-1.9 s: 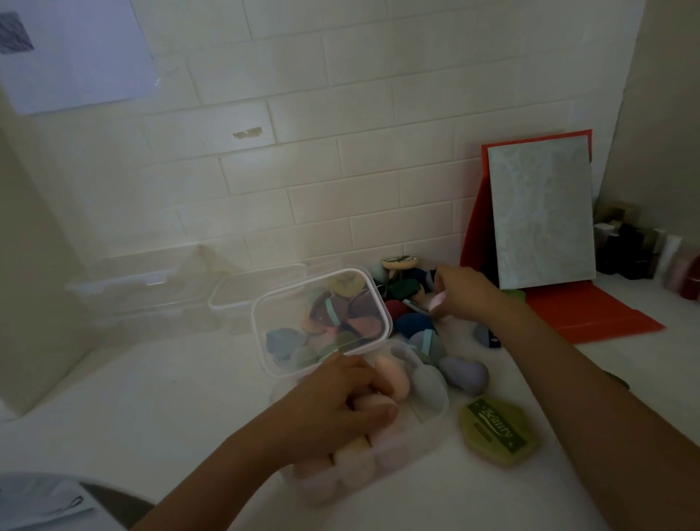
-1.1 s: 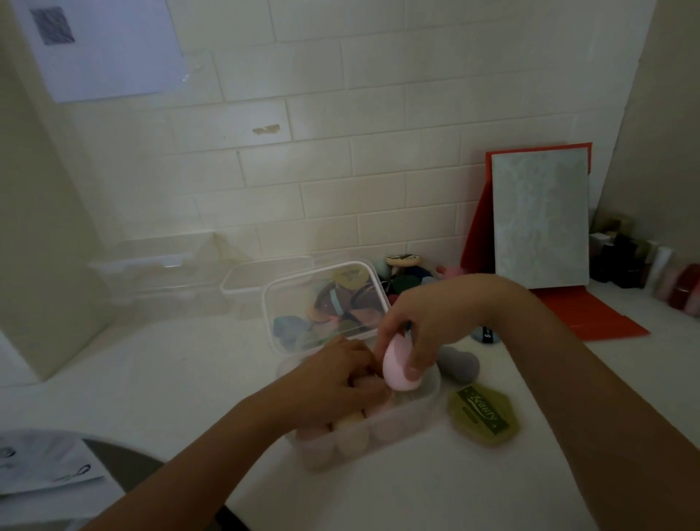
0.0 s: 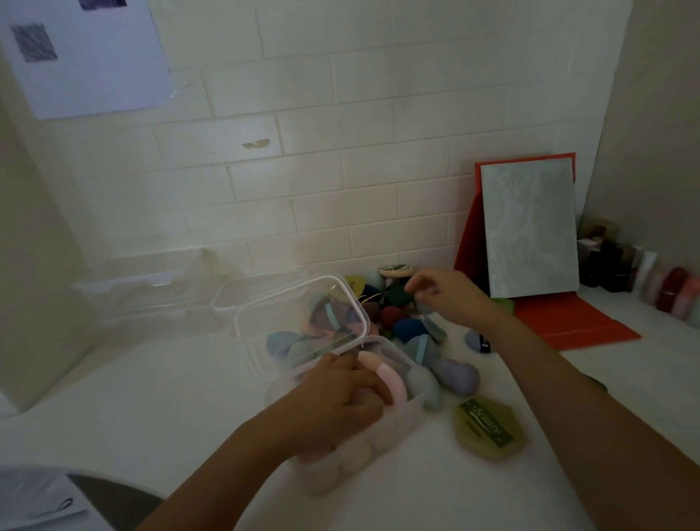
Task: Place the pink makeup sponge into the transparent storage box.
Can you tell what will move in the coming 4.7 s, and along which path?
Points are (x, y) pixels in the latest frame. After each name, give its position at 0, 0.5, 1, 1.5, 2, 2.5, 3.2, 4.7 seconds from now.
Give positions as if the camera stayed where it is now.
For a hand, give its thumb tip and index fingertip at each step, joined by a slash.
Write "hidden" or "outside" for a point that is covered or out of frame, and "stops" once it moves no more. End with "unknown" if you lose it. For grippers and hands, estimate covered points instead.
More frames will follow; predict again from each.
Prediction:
peach makeup sponge: hidden hidden (414, 297) (400, 283) (394, 386) (395, 388) hidden hidden
left hand: (380, 398)/(398, 396) (381, 397)/(395, 394) (379, 395)/(395, 391) (379, 395)/(394, 393) (393, 402)/(385, 402) (383, 404)/(382, 403) (386, 400)/(392, 391) (365, 463)/(342, 344)
right hand: (414, 294)/(403, 290) (404, 308)/(398, 283) (409, 317)/(392, 287) (387, 285)/(376, 274) (376, 375)/(369, 379) (403, 393)/(372, 383) (382, 385)/(374, 379) (410, 429)/(344, 330)

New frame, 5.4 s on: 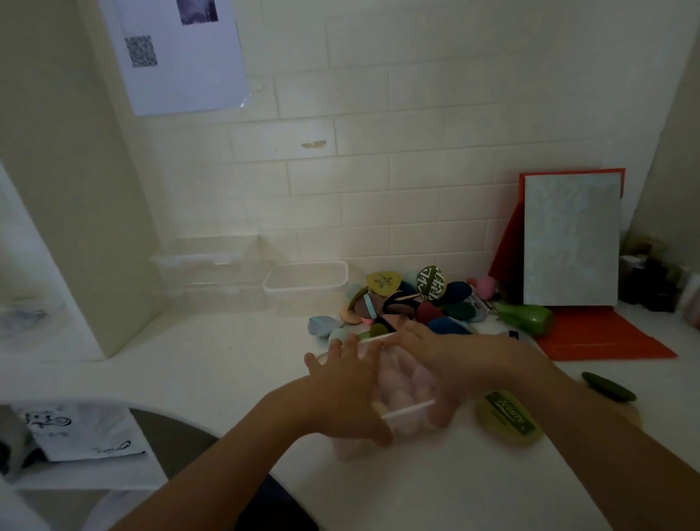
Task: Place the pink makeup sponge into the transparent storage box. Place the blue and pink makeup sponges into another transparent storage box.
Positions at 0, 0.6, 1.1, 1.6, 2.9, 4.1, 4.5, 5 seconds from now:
clear lidded storage box: (385, 400) (268, 317) (226, 321) (226, 267) (313, 285) (305, 290) stops
clear lidded storage box: (306, 289) (306, 289) (306, 289) (308, 254) (354, 204) (287, 377) (312, 410) (316, 426)
left hand: (390, 439)/(388, 338) (266, 353)/(266, 268) (220, 350)/(223, 282) (223, 304)/(207, 232) (301, 302)/(327, 257) (288, 401)/(309, 325) (295, 420)/(288, 379) (278, 443)/(296, 394)
right hand: (433, 429)/(379, 338) (334, 270)/(347, 241) (311, 297)/(316, 271) (334, 268)/(342, 254) (372, 228)/(394, 220) (317, 387)/(318, 357) (350, 428)/(327, 385) (319, 441)/(299, 396)

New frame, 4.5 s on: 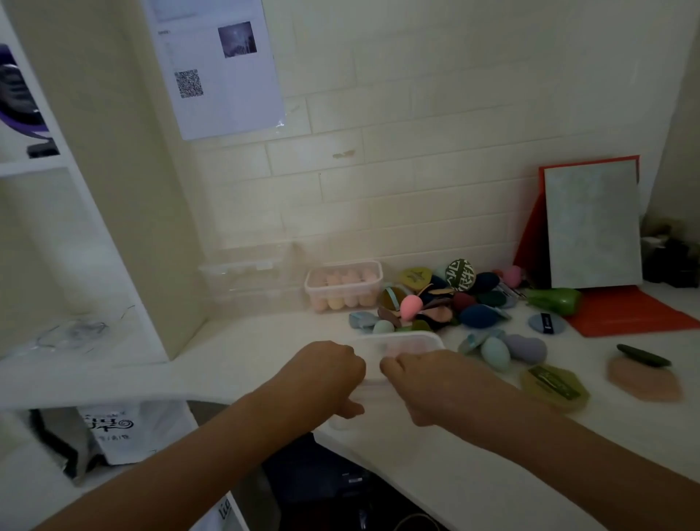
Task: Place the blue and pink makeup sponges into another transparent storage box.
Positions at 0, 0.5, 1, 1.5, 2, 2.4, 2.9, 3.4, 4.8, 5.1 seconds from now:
clear lidded storage box: (385, 383) (388, 395) (394, 396) (348, 409) (338, 392) (332, 379) (356, 397) (378, 401) (394, 395) (361, 349)
pale green makeup sponge: (383, 327) (383, 327) (383, 327) (383, 327) (383, 327) (400, 308) (425, 281) (357, 377) (351, 393) (353, 392)
left hand: (364, 396)/(351, 363) (351, 417)/(359, 377) (376, 385)/(375, 370) (296, 297)/(289, 290) (297, 369)/(293, 327) (286, 366)/(282, 327) (307, 378)/(304, 336) (343, 363)/(343, 337) (346, 393)/(360, 352) (346, 395)/(360, 355)
right hand: (413, 401)/(387, 366) (389, 412)/(364, 377) (408, 391)/(401, 329) (385, 385)/(387, 364) (401, 318)/(397, 319) (384, 344)/(376, 318) (414, 288)/(414, 265) (356, 381)/(351, 362) (378, 355)/(369, 357) (490, 350)/(493, 329)

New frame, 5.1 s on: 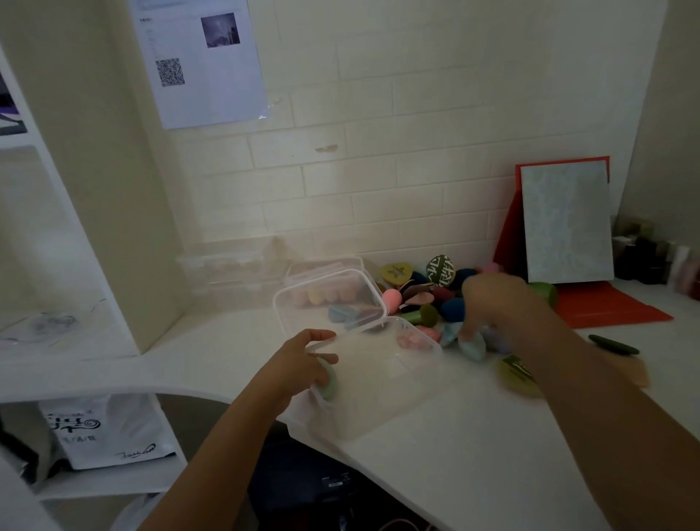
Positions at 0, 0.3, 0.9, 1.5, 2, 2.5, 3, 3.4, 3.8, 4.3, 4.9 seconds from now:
pale green makeup sponge: (327, 380) (327, 380) (309, 370) (300, 353) (292, 339) (289, 341) (290, 337) stops
pale blue-green makeup sponge: (472, 345) (474, 340) (337, 359) (310, 356) (304, 356) (299, 366) (300, 361) (301, 357) (302, 358) (300, 357) hidden
light blue makeup sponge: hidden hidden hidden hidden hidden hidden hidden hidden (366, 287) (362, 257) (308, 348)
left hand: (321, 383)/(336, 342) (321, 383)/(338, 344) (302, 369)/(312, 334) (288, 347)/(301, 315) (298, 336)/(309, 318) (297, 348)/(305, 324) stops
right hand: (465, 336)/(468, 316) (471, 340)/(470, 329) (340, 345)/(316, 349) (303, 348)/(297, 327) (301, 343)/(309, 324) (365, 262)/(367, 270) (357, 273)/(362, 275) (360, 287)/(366, 276) (363, 287)/(364, 282) (355, 243)/(360, 248) (311, 349)/(300, 343)

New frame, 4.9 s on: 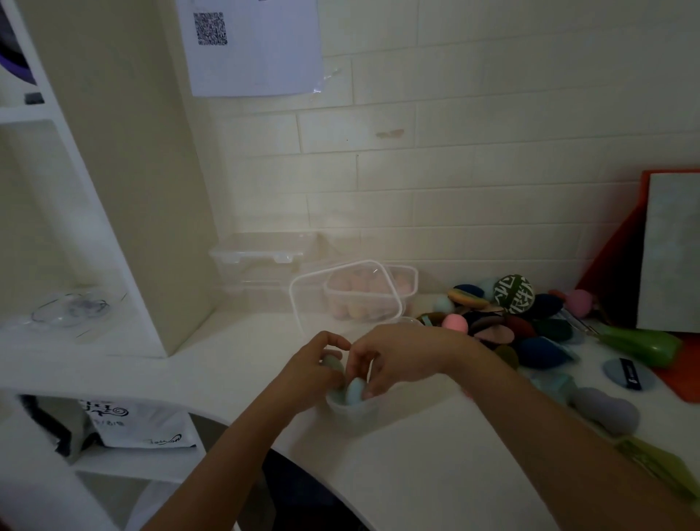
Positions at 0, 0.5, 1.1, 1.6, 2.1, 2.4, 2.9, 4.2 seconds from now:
light blue makeup sponge: (354, 391) (349, 404) hidden hidden hidden hidden hidden hidden
pale green makeup sponge: (440, 305) (440, 305) (440, 305) (440, 305) (437, 296) (413, 293) (375, 351) (376, 351)
left hand: (341, 381)/(352, 350) (348, 366)/(339, 335) (357, 375)/(372, 399) (372, 365)/(366, 395) (380, 381)/(386, 393) (377, 374)/(368, 394) (376, 375)/(380, 379) (374, 383)/(389, 373)
right hand: (359, 395)/(344, 382) (357, 403)/(355, 395) (433, 300)/(408, 309) (433, 288)/(417, 296) (435, 303)/(438, 292) (390, 301)/(406, 288) (371, 360)/(369, 347) (466, 290)/(472, 280)

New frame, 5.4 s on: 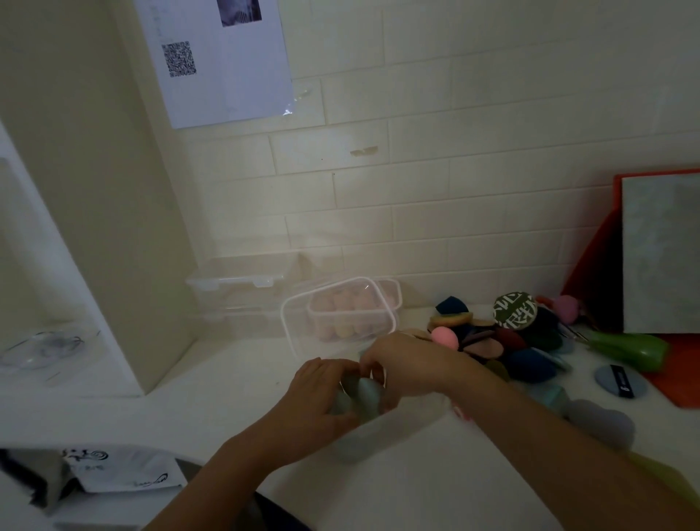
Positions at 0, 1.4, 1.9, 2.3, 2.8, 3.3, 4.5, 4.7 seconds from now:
pale blue-green makeup sponge: (369, 396) (367, 402) (376, 405) stops
navy blue makeup sponge: (545, 319) hidden (530, 311) (520, 311) (532, 290) (394, 350) (389, 384) (391, 383)
green patterned round puff: (515, 310) (506, 308) (492, 319) (492, 319) (492, 319) (492, 319) (492, 319) hidden
left hand: (367, 415)/(372, 368) (360, 420)/(376, 398) (366, 422)/(383, 403) (367, 420)/(382, 405) (368, 420)/(382, 403) (371, 423)/(384, 405) (373, 421)/(393, 402) (373, 419)/(394, 402)
right hand: (377, 407)/(358, 382) (528, 308)/(503, 297) (549, 318)/(520, 306) (522, 325)/(524, 292) (511, 303)/(530, 276) (399, 363)/(387, 334) (399, 375)/(392, 359) (438, 327)/(438, 328)

